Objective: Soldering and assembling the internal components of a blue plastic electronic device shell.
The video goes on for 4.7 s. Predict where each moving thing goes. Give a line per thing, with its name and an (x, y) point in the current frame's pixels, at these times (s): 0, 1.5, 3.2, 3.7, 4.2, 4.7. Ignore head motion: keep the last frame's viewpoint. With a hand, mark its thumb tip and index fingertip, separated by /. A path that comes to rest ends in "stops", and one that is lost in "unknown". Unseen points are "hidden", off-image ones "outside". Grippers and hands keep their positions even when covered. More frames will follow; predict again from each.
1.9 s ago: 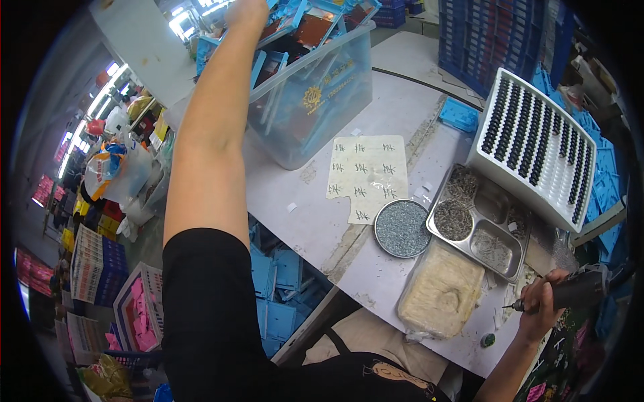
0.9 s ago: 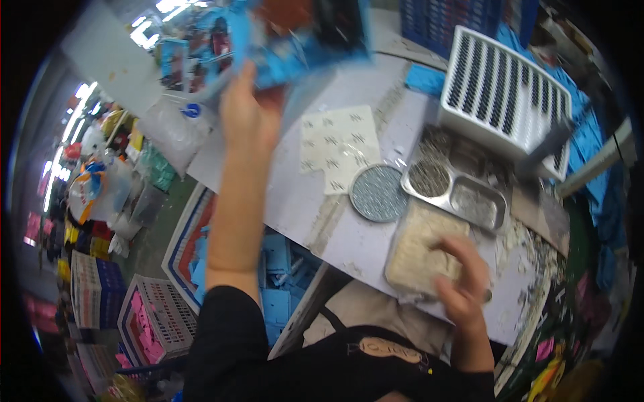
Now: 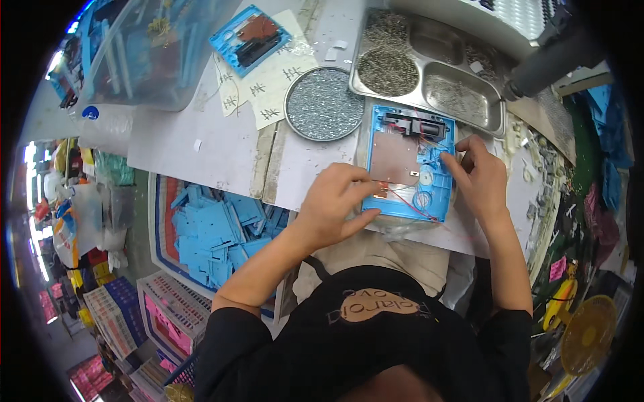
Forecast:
left hand: (371, 212)/(377, 188) (343, 212)/(352, 204) (362, 218)/(365, 207) (361, 217)/(365, 206) (356, 221)/(365, 209) (468, 106)/(460, 100)
right hand: (446, 156)/(459, 149) (394, 220)/(385, 200) (583, 56)/(586, 60) (432, 202)/(430, 193) (497, 191)/(502, 182) (501, 202)/(510, 192)

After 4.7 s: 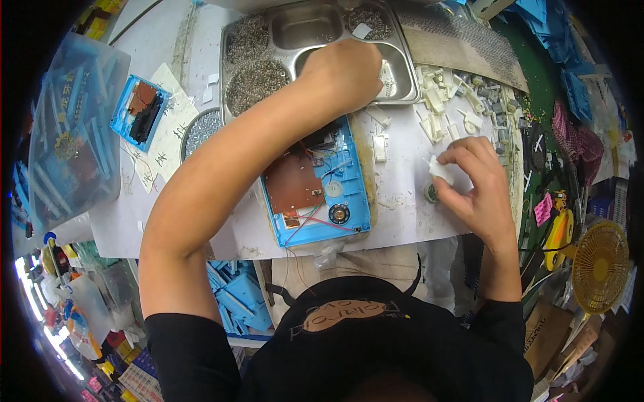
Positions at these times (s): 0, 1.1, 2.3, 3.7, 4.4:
white plastic lever piece: (442, 171) (372, 231) (409, 192) (344, 187) (344, 187)
small metal pin: hidden (349, 230) (337, 165) hidden hidden
small gray plastic button: hidden hidden hidden (497, 158) (440, 190)
left hand: (370, 81)/(360, 78) (331, 236)/(348, 225) (331, 171)/(332, 162) (267, 175)/(267, 163) (430, 195)/(422, 186)
right hand: (441, 179)/(449, 164) (378, 243)/(367, 221) (403, 209)/(405, 186) (478, 160)/(489, 153) (431, 210)/(437, 171)

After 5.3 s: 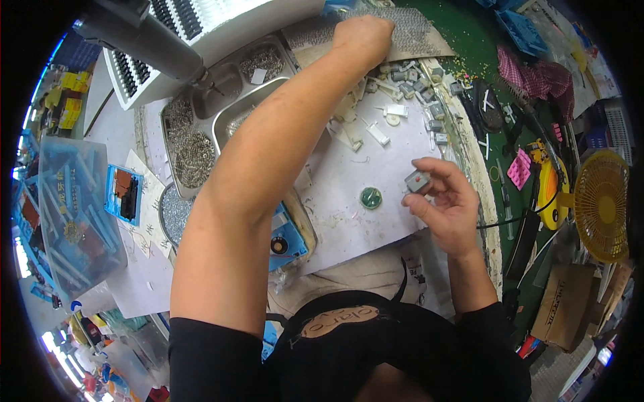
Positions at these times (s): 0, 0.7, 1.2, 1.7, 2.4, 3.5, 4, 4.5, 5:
small gray plastic button: (418, 182) (381, 189) (316, 246) (308, 252) (297, 257) (316, 179) (302, 178) (312, 167) (276, 195)
tiny metal spring: hidden (296, 259) (309, 257) (300, 256) (292, 258) hidden hidden hidden hidden
left hand: (382, 36)/(384, 33) (290, 266)/(291, 258) (308, 263)/(290, 243) (301, 264)/(283, 246) (292, 264)/(283, 258) (278, 211)/(269, 199) (273, 210)/(268, 204) (279, 203)/(275, 199) (262, 235)/(255, 230)
right hand: (406, 200)/(414, 159) (389, 198)/(372, 179) (322, 263)/(305, 228) (312, 260)/(291, 233) (316, 261)/(290, 257) (324, 190)/(313, 169) (309, 189)/(299, 167) (317, 179)/(309, 156) (286, 201)/(274, 187)

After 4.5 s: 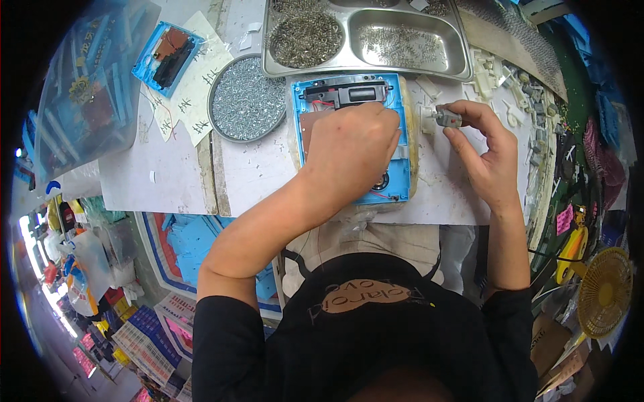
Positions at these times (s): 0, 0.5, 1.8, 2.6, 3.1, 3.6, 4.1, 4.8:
small gray plastic button: (448, 119) (393, 124) hidden hidden hidden hidden hidden (398, 121)
left hand: (390, 135)/(388, 129) (357, 161)/(359, 151) (360, 129)/(357, 110) (358, 127)/(361, 102) (372, 111)/(371, 109) (365, 109)/(365, 107) (361, 107)/(361, 102) (347, 112)/(349, 107)
right hand: (447, 133)/(450, 107) (401, 136)/(398, 115) (369, 128)/(368, 118) (397, 120)/(406, 113) (388, 111)/(392, 103) (382, 110)/(384, 102) (374, 105)/(374, 103) (568, 179)/(571, 171)

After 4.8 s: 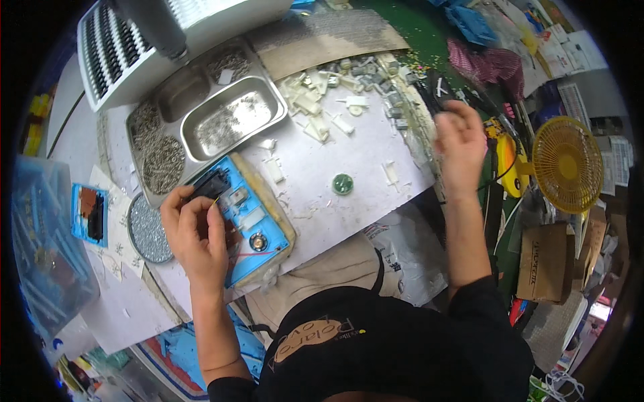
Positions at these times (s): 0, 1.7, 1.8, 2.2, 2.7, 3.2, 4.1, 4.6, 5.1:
black-handled soldering iron: (433, 100) (321, 202) (321, 202) (320, 202) (319, 204) (314, 211) (331, 191) (324, 193) (319, 195)
left hand: (209, 206)/(208, 202) (241, 204)/(237, 198) stops
right hand: (436, 119)/(438, 108) (306, 207)/(303, 188) (307, 207)/(303, 188) (306, 208)/(302, 189) (303, 208)/(301, 190) (299, 212)/(294, 197) (319, 200)/(319, 178) (311, 203)/(314, 179) (308, 203)/(308, 181)

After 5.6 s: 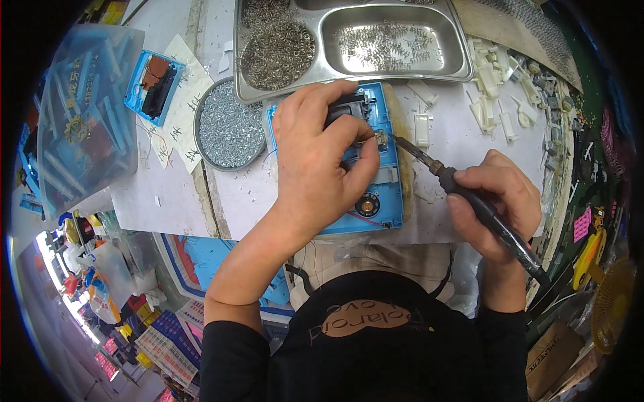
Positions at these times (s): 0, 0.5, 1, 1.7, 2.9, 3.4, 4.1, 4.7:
black-handled soldering iron: (472, 202) (463, 196) (467, 199) (472, 200) (482, 199) (484, 190) (481, 187) (470, 170)
left hand: (366, 145)/(362, 138) (368, 144)/(362, 138) (367, 143)/(363, 134) (367, 144)/(364, 135) (369, 151)/(364, 133) (281, 155)/(281, 143) (277, 139)/(302, 118) (334, 138)/(337, 126)
right hand: (447, 196)/(461, 174) (440, 193)/(452, 171) (443, 194)/(456, 173) (448, 193)/(462, 171) (459, 195)/(473, 166) (463, 191)/(478, 163) (463, 189)/(480, 156) (427, 173)/(441, 122)

